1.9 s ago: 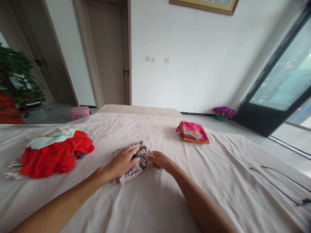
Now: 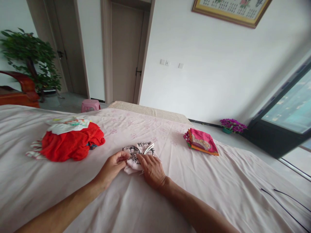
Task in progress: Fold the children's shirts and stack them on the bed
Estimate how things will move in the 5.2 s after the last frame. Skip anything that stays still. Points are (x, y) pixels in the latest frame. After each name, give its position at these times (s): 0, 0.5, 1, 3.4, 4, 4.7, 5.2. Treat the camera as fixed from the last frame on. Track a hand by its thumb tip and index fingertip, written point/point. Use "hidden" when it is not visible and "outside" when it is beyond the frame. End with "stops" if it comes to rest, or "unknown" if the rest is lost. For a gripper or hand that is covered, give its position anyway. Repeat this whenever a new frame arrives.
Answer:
pale pink butterfly-print shirt: (138, 155) (138, 155) (140, 151) (209, 139) (205, 140) stops
left hand: (129, 160)/(129, 156) (130, 158)/(131, 159) (131, 160)/(132, 155) (136, 171)/(134, 169) (138, 172)/(138, 172) (100, 143)/(102, 138) (76, 135)/(72, 129)
right hand: (143, 167)/(137, 155) (149, 166)/(140, 153) (142, 159)/(140, 150) (192, 142)/(197, 135) (181, 156)/(181, 150) (171, 159)/(171, 153) (171, 159)/(171, 153)

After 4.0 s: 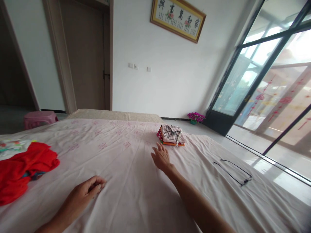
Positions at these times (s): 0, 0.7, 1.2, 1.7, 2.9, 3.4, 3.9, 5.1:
white Daisy Duck shirt with yellow trim: (14, 147) (14, 147) (14, 147) outside (108, 167) (107, 173) (107, 173) (110, 173)
left hand: (104, 187)/(105, 186) (44, 167)/(49, 159) outside outside (80, 179)/(83, 172) unknown
right hand: (153, 154)/(153, 148) (144, 160)/(144, 153) (144, 159)/(144, 153) (145, 159)/(144, 154) (152, 152)/(151, 148) (166, 129)/(166, 126) (165, 130)/(164, 128) (131, 168)/(127, 169)

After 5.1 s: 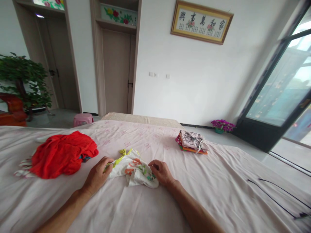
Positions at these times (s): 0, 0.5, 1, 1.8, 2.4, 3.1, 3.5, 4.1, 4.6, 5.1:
white Daisy Duck shirt with yellow trim: (133, 169) (135, 170) (138, 161) (123, 120) (141, 152) (139, 138) (134, 143) (140, 146) (139, 154) (140, 159)
left hand: (112, 164)/(114, 163) (118, 170)/(119, 164) (104, 158)/(108, 152) (93, 97)/(90, 95) (119, 158)/(126, 155) (104, 129)/(104, 127) (115, 119)/(114, 114) (107, 151)/(116, 145) (104, 165)/(113, 161) (131, 155)/(132, 155)
right hand: (152, 166)/(149, 167) (141, 152)/(139, 148) (145, 134)/(144, 135) (159, 104)/(159, 104) (167, 149)/(167, 147) (178, 141)/(176, 142) (174, 119)/(174, 120) (175, 157)/(172, 158) (177, 169)/(175, 172) (163, 153)/(160, 150)

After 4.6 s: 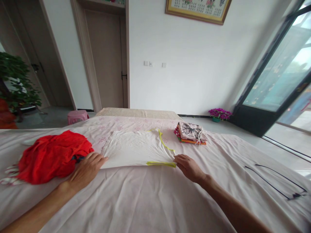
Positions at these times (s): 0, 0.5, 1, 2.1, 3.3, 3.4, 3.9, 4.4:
left hand: (100, 164)/(109, 160) (127, 153)/(129, 151) (126, 147)/(125, 141) (118, 137)/(116, 133) (111, 162)/(108, 153) stops
right hand: (176, 163)/(175, 165) (161, 148)/(158, 145) (155, 151)/(156, 143) (154, 137)/(155, 132) (163, 155)/(165, 147) (163, 155)/(165, 147) (176, 160)/(178, 152) (183, 160)/(183, 153)

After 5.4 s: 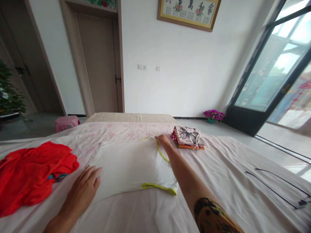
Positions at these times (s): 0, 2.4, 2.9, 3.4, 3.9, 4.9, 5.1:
white Daisy Duck shirt with yellow trim: (131, 167) (127, 168) (131, 164) (131, 164) (131, 164) (124, 167) (122, 167)
left hand: (98, 178)/(101, 169) (104, 139)/(104, 139) (119, 150)/(116, 144) (123, 168)/(121, 157) (92, 185)/(94, 171) (76, 206)/(82, 199) (76, 207)/(82, 199)
right hand: (157, 139)/(158, 141) (146, 146)/(149, 139) (150, 144)/(152, 138) (142, 167)/(145, 155) (175, 167)/(175, 158) (170, 166)/(166, 167) (160, 159)/(156, 158)

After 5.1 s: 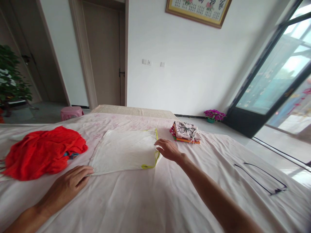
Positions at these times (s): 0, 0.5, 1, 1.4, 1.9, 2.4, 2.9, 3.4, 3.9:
white Daisy Duck shirt with yellow trim: (126, 151) (125, 151) (126, 144) (128, 143) (131, 141) (131, 141) (130, 152) (133, 152) (135, 153)
left hand: (88, 178)/(92, 173) (87, 178)/(91, 173) (93, 151)/(94, 151) (103, 136)/(103, 138) (113, 147)/(116, 139) (102, 151)/(108, 150) (94, 167)/(102, 165) (119, 157)/(121, 147) (113, 155)/(115, 145)
right hand: (159, 147)/(156, 146) (158, 167)/(152, 161) (155, 146)/(154, 147) (152, 135)/(153, 138) (148, 144)/(147, 138) (156, 148)/(151, 146) (164, 158)/(159, 157) (144, 158)/(142, 148) (159, 135)/(160, 136)

